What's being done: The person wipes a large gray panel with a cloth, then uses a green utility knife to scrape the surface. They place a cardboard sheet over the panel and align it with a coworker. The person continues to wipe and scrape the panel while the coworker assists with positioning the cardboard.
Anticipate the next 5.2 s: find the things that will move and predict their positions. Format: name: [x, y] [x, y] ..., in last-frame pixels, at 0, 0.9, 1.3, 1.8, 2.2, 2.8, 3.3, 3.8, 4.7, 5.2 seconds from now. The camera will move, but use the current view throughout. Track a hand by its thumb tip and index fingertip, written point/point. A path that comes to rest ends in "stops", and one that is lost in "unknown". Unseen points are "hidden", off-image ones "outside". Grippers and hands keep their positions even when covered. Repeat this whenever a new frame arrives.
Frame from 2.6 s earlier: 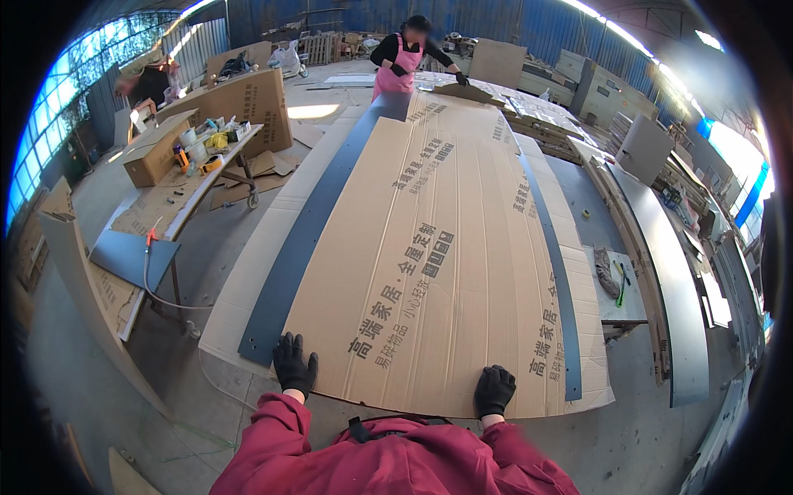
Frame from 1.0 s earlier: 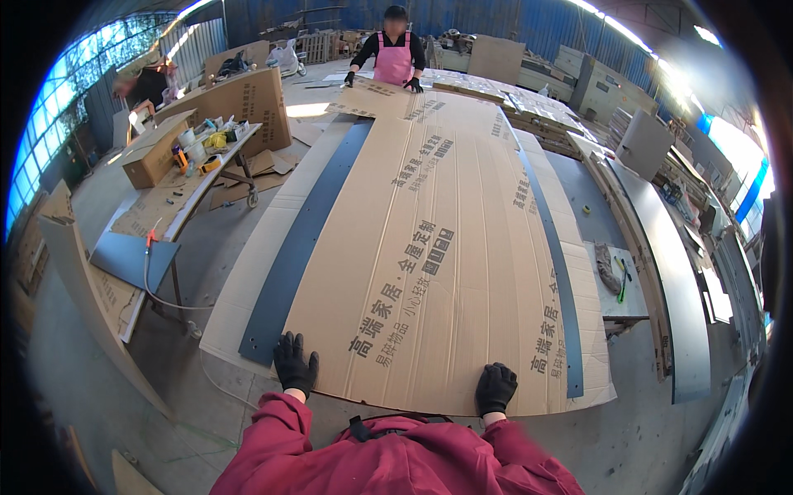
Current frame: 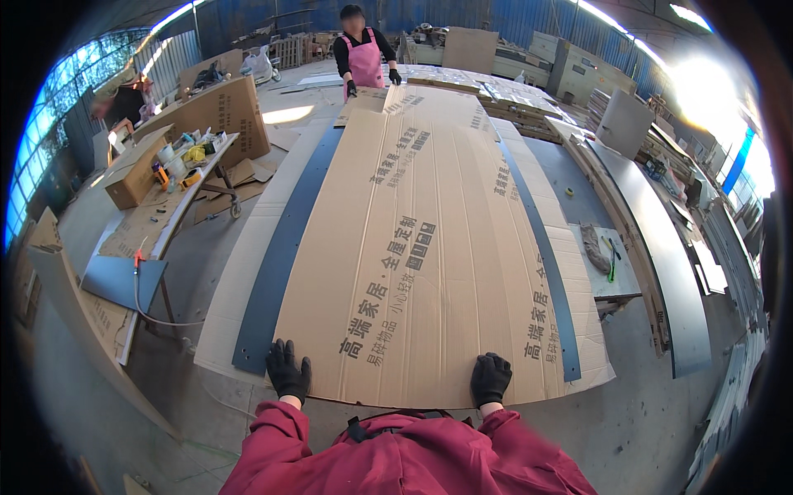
large printed brown cardboard sheet: [418, 228] [423, 231] [421, 230] [434, 224] [430, 223] [421, 237] stops
left hand: [305, 361]/[288, 342] [279, 379]/[253, 379] [287, 386]/[288, 384] [280, 378]/[282, 377] [276, 379]/[259, 380] [287, 390]/[289, 395] [247, 391]/[257, 391] [214, 362]/[219, 359] [229, 354]/[225, 345] [293, 433]/[296, 430]
right hand: [480, 362]/[482, 360] [524, 374]/[540, 361] [519, 378]/[534, 364] [513, 373]/[527, 361] [512, 376]/[525, 362] [522, 384]/[535, 368] [459, 368]/[474, 350] [414, 364]/[430, 349] stops

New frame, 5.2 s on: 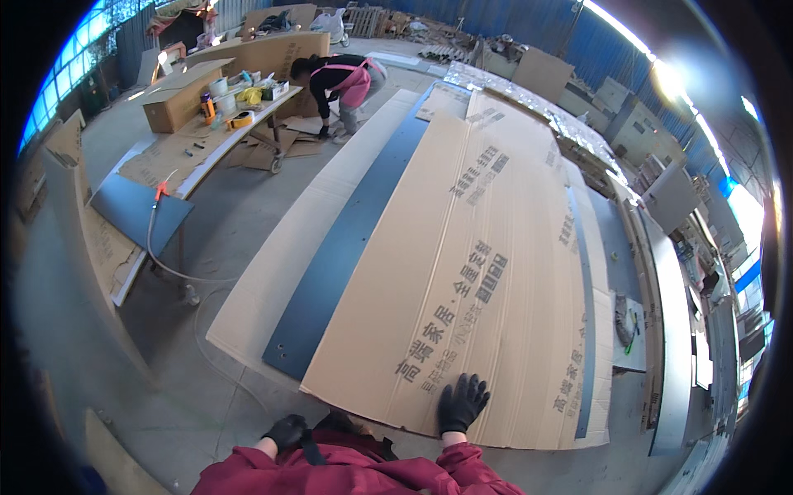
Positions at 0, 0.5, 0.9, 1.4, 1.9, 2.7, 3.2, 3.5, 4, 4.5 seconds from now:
large pale creased cardboard sheet: [317, 200] [317, 200] [317, 200] [317, 200] [317, 200] [317, 200] [317, 200] [317, 200] [317, 200] [388, 150]
left hand: [300, 425]/[302, 422] [256, 423]/[257, 419] [172, 373]/[177, 379] [184, 283]/[188, 288] [192, 279]/[197, 278] [255, 181]/[254, 184] [302, 152]/[303, 156] [331, 134]/[327, 142] [391, 101]/[394, 115] [414, 100]/[420, 110]
right hand: [448, 389]/[465, 377] [402, 369]/[419, 354] [350, 325]/[369, 315] [346, 330]/[365, 319] [351, 342]/[364, 328] [344, 229]/[355, 230] [371, 165]/[379, 166] [375, 142]/[380, 143] [377, 151]/[381, 155] [342, 168]/[342, 173]

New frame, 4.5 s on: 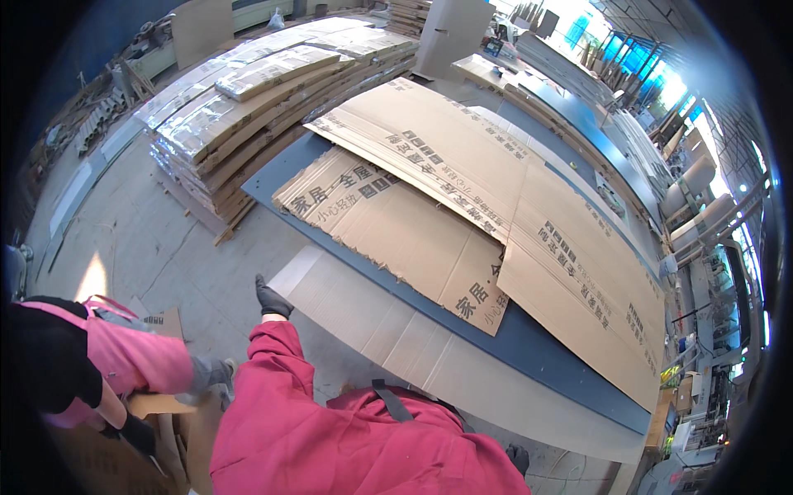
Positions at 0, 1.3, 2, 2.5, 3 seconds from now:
large pale creased cardboard sheet: [520, 398] [511, 382] [524, 407] [541, 407] [568, 392]
left hand: [257, 273]/[283, 269] [314, 284]/[320, 277] [355, 352]/[370, 343] [409, 336]/[415, 327] [482, 295]/[471, 286]
right hand: [506, 451]/[507, 448] [520, 407]/[516, 399] [574, 447]/[575, 436] [572, 428]/[571, 417] [581, 400]/[585, 390]

